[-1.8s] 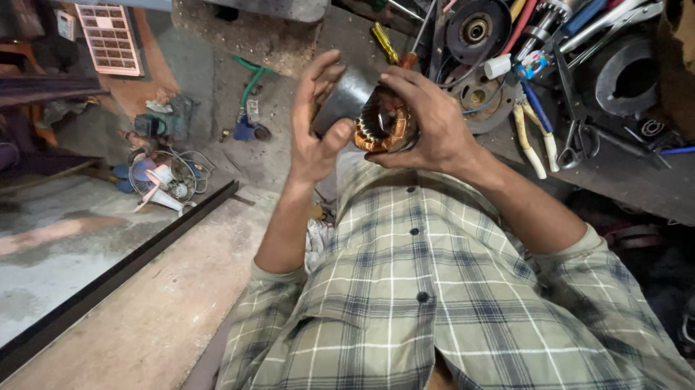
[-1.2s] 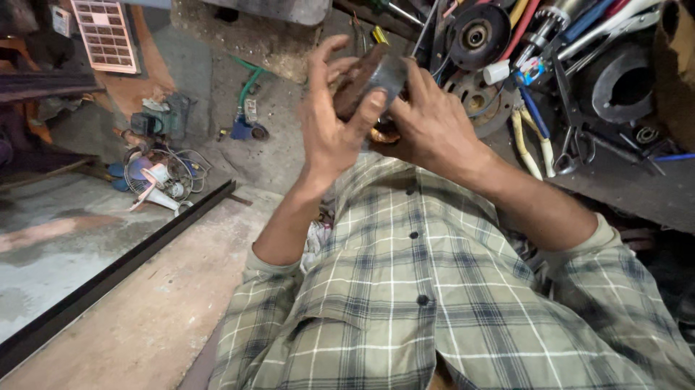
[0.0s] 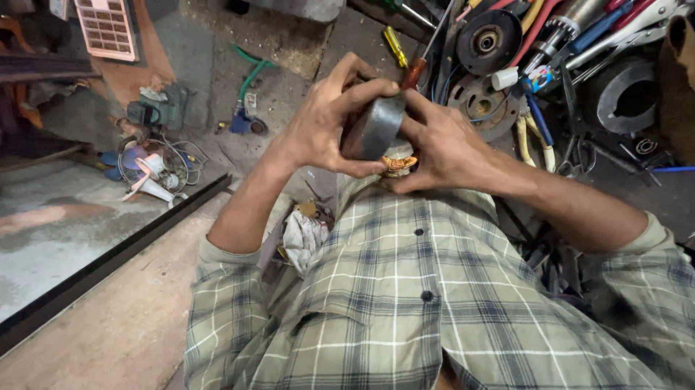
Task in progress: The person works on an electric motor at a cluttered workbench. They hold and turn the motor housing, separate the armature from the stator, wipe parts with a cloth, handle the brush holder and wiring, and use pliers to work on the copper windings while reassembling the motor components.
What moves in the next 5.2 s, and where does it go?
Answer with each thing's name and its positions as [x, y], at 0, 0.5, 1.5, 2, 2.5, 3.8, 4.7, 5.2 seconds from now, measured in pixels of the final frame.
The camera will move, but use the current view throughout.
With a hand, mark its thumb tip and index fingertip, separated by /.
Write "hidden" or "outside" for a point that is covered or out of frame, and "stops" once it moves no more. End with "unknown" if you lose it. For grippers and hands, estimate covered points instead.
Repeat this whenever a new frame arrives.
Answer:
copper-wound motor stator: [400, 152] [393, 152] [410, 160] [426, 176] [433, 174] [424, 147] [400, 144] [417, 133]
dark metal motor end cover: [374, 128] [352, 109] [370, 134] [376, 148] [375, 144] [339, 100] [303, 76] [289, 56]
left hand: [377, 167]/[387, 83] [353, 158]/[373, 75] [368, 189]/[389, 117] [371, 199]/[393, 138] [372, 193]/[389, 119] [337, 127]/[339, 66] [320, 74]/[287, 36] [301, 57]/[286, 15]
right hand: [396, 185]/[386, 112] [391, 191]/[379, 115] [404, 199]/[390, 122] [431, 214]/[405, 135] [441, 212]/[412, 131] [444, 178]/[397, 104] [419, 172]/[378, 105] [433, 167]/[395, 85]

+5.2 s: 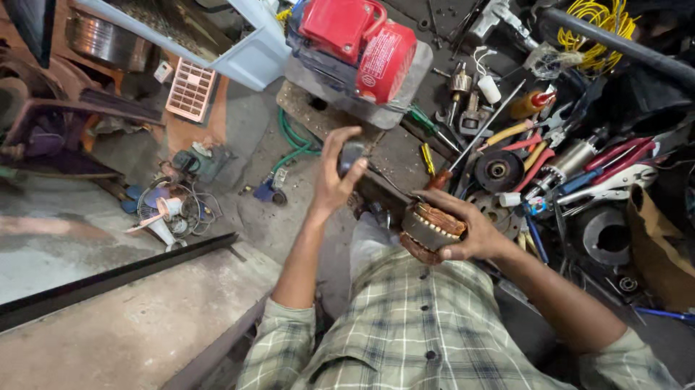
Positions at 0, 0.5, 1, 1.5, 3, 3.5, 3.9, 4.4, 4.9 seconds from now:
copper-wound motor stator: [431, 231] [432, 250] [439, 255] [445, 271] [414, 181] [418, 177] [413, 180] stops
dark metal motor end cover: [352, 159] [391, 147] [343, 144] [243, 138] [408, 116] hidden hidden hidden hidden
left hand: [360, 161]/[357, 135] [397, 140]/[398, 125] [358, 136]/[343, 119] [254, 119]/[244, 118] [410, 66]/[439, 62] unknown
right hand: [441, 257]/[419, 195] [436, 284]/[421, 207] [446, 292]/[422, 214] [459, 311]/[418, 229] [401, 206]/[426, 154] [419, 192]/[434, 162] [404, 172]/[406, 157] [426, 152]/[426, 149] [424, 168]/[427, 151]

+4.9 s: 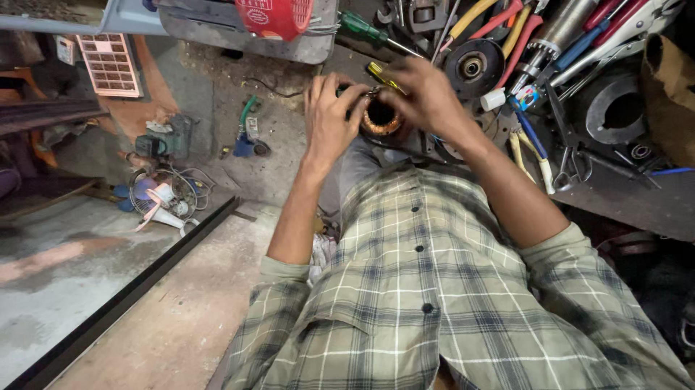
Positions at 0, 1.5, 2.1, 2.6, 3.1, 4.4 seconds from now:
brown cloth rag: [671, 97] [671, 97] [671, 97] [671, 97] [641, 115] [647, 269]
left hand: [366, 102]/[364, 88] [353, 113]/[349, 101] [349, 117]/[348, 102] [347, 117]/[347, 95] [580, 158]/[591, 143] [651, 296]/outside
right hand: [389, 92]/[386, 69] [378, 97]/[375, 86] [363, 93]/[371, 88] [481, 146]/[490, 128] [638, 178]/[667, 161] outside

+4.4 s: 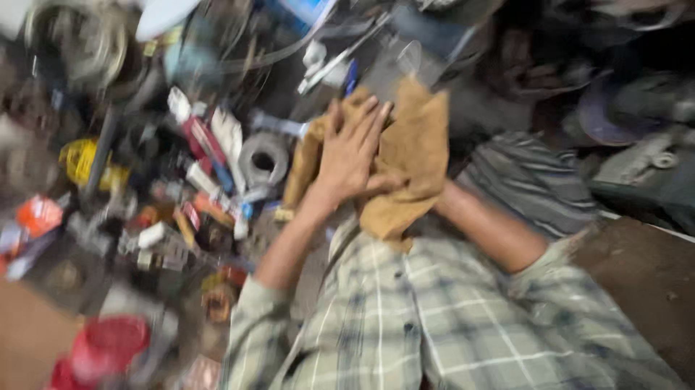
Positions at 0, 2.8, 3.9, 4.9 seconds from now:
copper-wound motor stator: [218, 299] [218, 299] [226, 291] [196, 316]
brown cloth rag: [396, 157] [347, 101] stops
white cable tie: hidden hidden [206, 221] [198, 294]
left hand: [402, 178]/[382, 112] [261, 260]/[249, 267] [234, 292]/[197, 295] [201, 323]/[176, 330]
right hand: [404, 120]/[374, 111] outside [225, 271]/[224, 269] [206, 268]/[202, 266]

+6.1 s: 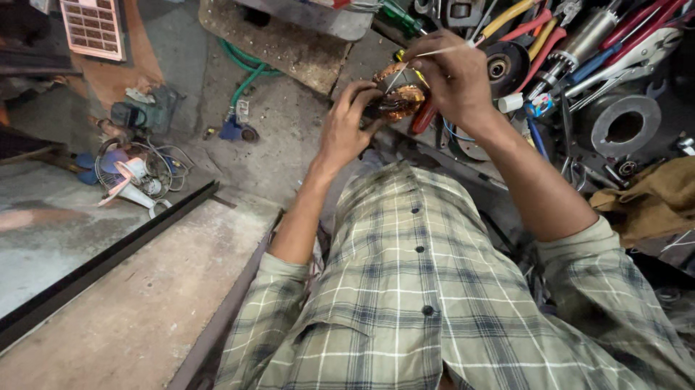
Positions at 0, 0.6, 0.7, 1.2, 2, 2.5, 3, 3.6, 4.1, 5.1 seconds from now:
copper-wound motor stator: [399, 91] [399, 96] [399, 97] [399, 98] [399, 98] [399, 99] [396, 99] [396, 98] [395, 97] [389, 103]
white cable tie: [418, 56] [411, 71] [413, 70] [409, 78] [409, 76] [414, 77] [408, 91] [411, 92] [410, 97] [362, 86]
left hand: [387, 120]/[379, 91] [390, 120]/[384, 88] [387, 121]/[384, 86] [387, 119]/[389, 85] [388, 120]/[390, 79] [386, 121]/[390, 81] [389, 121]/[387, 84] [390, 120]/[389, 84] [388, 121]/[388, 79] [375, 93]/[377, 81]
right hand: [417, 59]/[411, 54] [406, 74]/[401, 62] [404, 72]/[400, 64] [404, 81]/[395, 67] [402, 79]/[394, 67] [405, 77]/[399, 66] [399, 85]/[392, 74] [396, 85]/[390, 72] [399, 96]/[390, 84] [380, 92]/[377, 75]

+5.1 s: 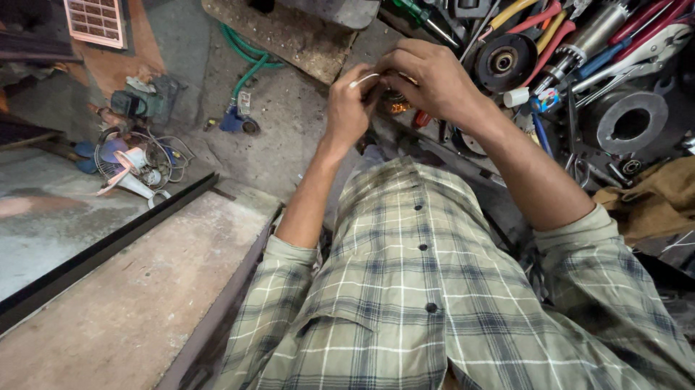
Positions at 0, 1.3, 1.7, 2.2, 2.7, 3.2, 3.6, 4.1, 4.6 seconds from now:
copper-wound motor stator: [395, 95] [400, 93] [407, 95] [410, 93] [413, 98] [412, 88] [402, 77] [381, 84] [381, 84]
white cable tie: [368, 77] [399, 53] [391, 68] [401, 61] [397, 63] [376, 64] [342, 75] [349, 91] [362, 94]
left hand: [381, 85]/[384, 72] [392, 76]/[392, 63] [394, 71]/[399, 61] [399, 79]/[403, 65] [404, 87]/[402, 78] [394, 74]/[398, 62] [356, 70]/[360, 65] [348, 89]/[348, 84] [338, 98]/[340, 89]
right hand: [387, 83]/[384, 66] [402, 78]/[403, 62] [418, 91]/[426, 88] [404, 106]/[403, 107] [412, 131]/[414, 125] [421, 107]/[423, 104] [408, 90]/[413, 84] [404, 80]/[405, 84] [414, 61]/[416, 63]

